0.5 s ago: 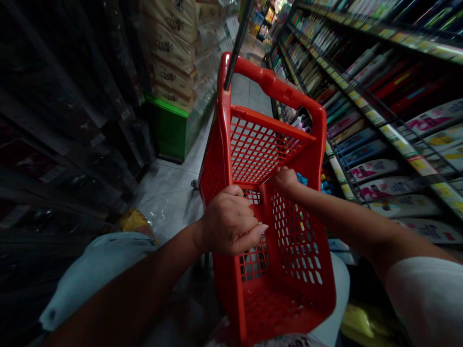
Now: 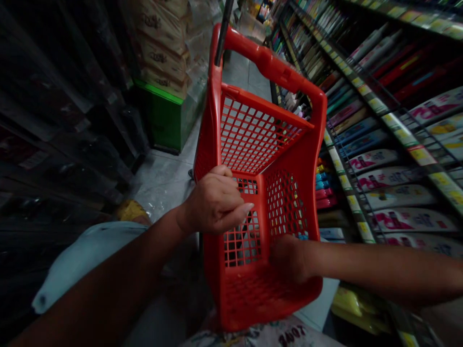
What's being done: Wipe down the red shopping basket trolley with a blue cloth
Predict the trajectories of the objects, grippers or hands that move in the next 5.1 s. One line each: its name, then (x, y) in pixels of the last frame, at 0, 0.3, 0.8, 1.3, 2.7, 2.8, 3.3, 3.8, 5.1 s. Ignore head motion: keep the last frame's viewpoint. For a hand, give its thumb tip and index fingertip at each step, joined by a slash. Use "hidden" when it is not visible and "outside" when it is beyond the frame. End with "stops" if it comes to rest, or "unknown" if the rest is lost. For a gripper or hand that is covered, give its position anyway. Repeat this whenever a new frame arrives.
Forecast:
red shopping basket trolley: (260, 185) (272, 189) (273, 186) (284, 191) (282, 171) (276, 168) (261, 168) (252, 169) (304, 167)
blue cloth: (293, 185) (289, 196) (296, 248) (311, 273) (298, 256) (285, 236) (280, 220) (275, 206) (289, 183)
left hand: (252, 206)/(228, 216) (254, 203)/(228, 215) (271, 260)/(259, 268) (292, 271)/(285, 280) (270, 223)/(252, 211) (270, 223)/(254, 213) (249, 210)/(238, 203) (225, 207)/(218, 201) (287, 199)/(306, 178)

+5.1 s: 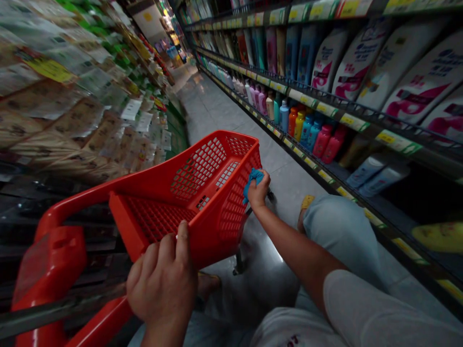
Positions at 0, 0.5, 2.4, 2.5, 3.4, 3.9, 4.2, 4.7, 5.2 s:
red shopping basket trolley: (184, 210) (175, 205) (180, 193) (184, 191) (157, 272) (169, 311) (173, 301) (162, 297) (155, 310)
blue cloth: (252, 183) (218, 214) (233, 225) (228, 220) (244, 263) (205, 317) (213, 271) (163, 272) (178, 264)
left hand: (180, 252)/(187, 221) (185, 230)/(191, 210) (112, 257)/(129, 272) (112, 257)/(128, 274) (216, 289)/(183, 268) (174, 330)/(122, 320) (145, 344)/(100, 317) (180, 313)/(140, 310) outside/(150, 326)
right hand: (255, 187)/(258, 175) (221, 219)/(215, 205) (236, 224)/(236, 210) (230, 223)/(230, 208) (249, 280)/(212, 265) (229, 314)/(206, 297) (218, 284)/(215, 263) (184, 275)/(154, 248) (190, 264)/(167, 255)

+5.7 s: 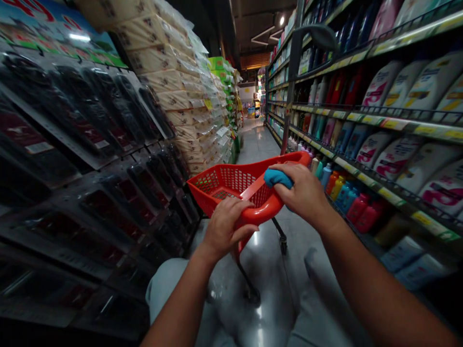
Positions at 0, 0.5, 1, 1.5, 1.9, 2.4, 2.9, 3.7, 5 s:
red shopping basket trolley: (239, 198) (239, 200) (240, 203) (247, 200) (249, 198) (249, 196) (256, 192) stops
blue cloth: (276, 177) (281, 194) (277, 194) (294, 174) (286, 186) (295, 182) (310, 182) (298, 209) (285, 234)
left hand: (257, 231)/(251, 208) (247, 214)/(242, 201) (244, 209)/(240, 200) (235, 210)/(235, 210) (242, 212)/(242, 214) (249, 211)/(245, 215) (248, 209)/(243, 212) (251, 206)/(243, 210) (249, 205)/(242, 210)
right hand: (274, 187)/(264, 174) (287, 196)/(277, 180) (286, 195)/(279, 180) (299, 178)/(292, 163) (292, 191)/(282, 177) (293, 195)/(286, 179) (308, 190)/(322, 171) (295, 214)/(309, 198) (292, 229)/(303, 220)

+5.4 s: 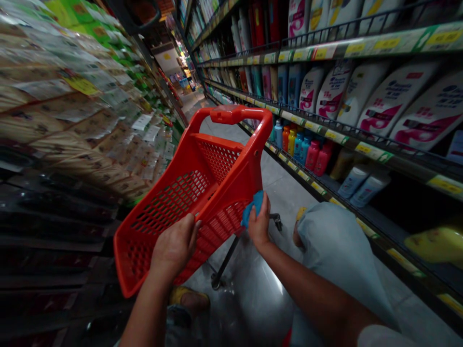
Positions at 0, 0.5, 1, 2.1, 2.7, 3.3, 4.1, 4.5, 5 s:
blue cloth: (252, 208) (233, 205) (225, 215) (211, 241) (224, 257) (233, 282) (233, 291) (231, 270) (231, 291)
left hand: (198, 221)/(193, 231) (190, 244)/(189, 248) (178, 260)/(182, 266) (183, 251)/(186, 260) (211, 286)/(207, 263) (229, 290)/(224, 263) (213, 284)/(220, 276) (225, 294)/(226, 270) (218, 287)/(214, 261)
right hand: (253, 210)/(263, 191) (240, 216)/(233, 194) (236, 217)/(237, 194) (220, 249)/(212, 231) (231, 256)/(232, 227) (224, 280)/(221, 274) (218, 280)/(213, 269) (225, 266)/(219, 252) (219, 276)/(212, 248)

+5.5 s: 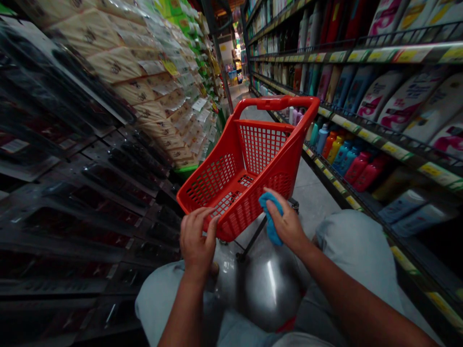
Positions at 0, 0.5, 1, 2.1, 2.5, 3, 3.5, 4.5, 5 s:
red shopping basket trolley: (247, 173) (246, 170) (248, 168) (256, 167) (257, 167) (256, 166) (252, 163) (248, 165) (237, 159)
blue cloth: (271, 214) (265, 171) (252, 186) (273, 195) (267, 218) (266, 234) (275, 225) (282, 221) (268, 208)
left hand: (219, 217)/(217, 213) (216, 214)/(213, 228) (217, 213)/(215, 227) (222, 214)/(219, 229) (229, 211)/(227, 227) (240, 222)/(237, 214) (248, 216)/(244, 218) (250, 213)/(250, 205) (254, 208)/(252, 209)
right hand: (267, 202)/(263, 189) (259, 176)/(264, 158) (250, 196)/(244, 183) (273, 196)/(277, 185) (271, 210)/(274, 202) (269, 219)/(274, 212) (279, 218)/(284, 210) (291, 206)/(295, 203) (274, 204)/(281, 194)

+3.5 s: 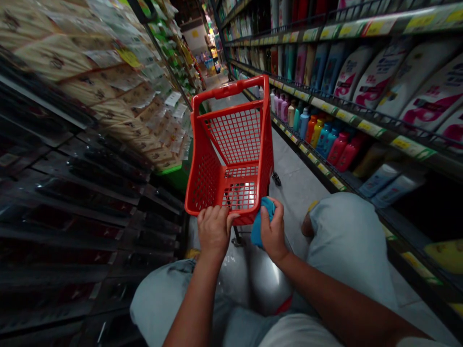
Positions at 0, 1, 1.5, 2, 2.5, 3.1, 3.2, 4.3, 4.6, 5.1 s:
red shopping basket trolley: (231, 159) (227, 162) (214, 157) (206, 158) (201, 162) (196, 167) (195, 169) (188, 181) (185, 181) (189, 178)
blue cloth: (262, 219) (269, 213) (253, 202) (252, 202) (259, 210) (257, 199) (258, 195) (252, 181) (216, 202) (246, 198)
left hand: (233, 214)/(230, 216) (234, 210)/(234, 202) (238, 205)/(237, 206) (235, 197)/(237, 196) (235, 188)/(238, 177) (232, 178)/(232, 175) (233, 178)/(236, 171) (200, 186)/(197, 192) (208, 184)/(203, 192) (214, 179)/(209, 187)
right hand: (265, 211)/(269, 202) (275, 198)/(280, 194) (259, 198)/(265, 186) (257, 197)/(261, 187) (264, 196)/(269, 188) (263, 191)/(269, 184) (264, 188)/(271, 181) (254, 181)/(255, 169) (225, 203)/(217, 195) (252, 189)/(255, 183)

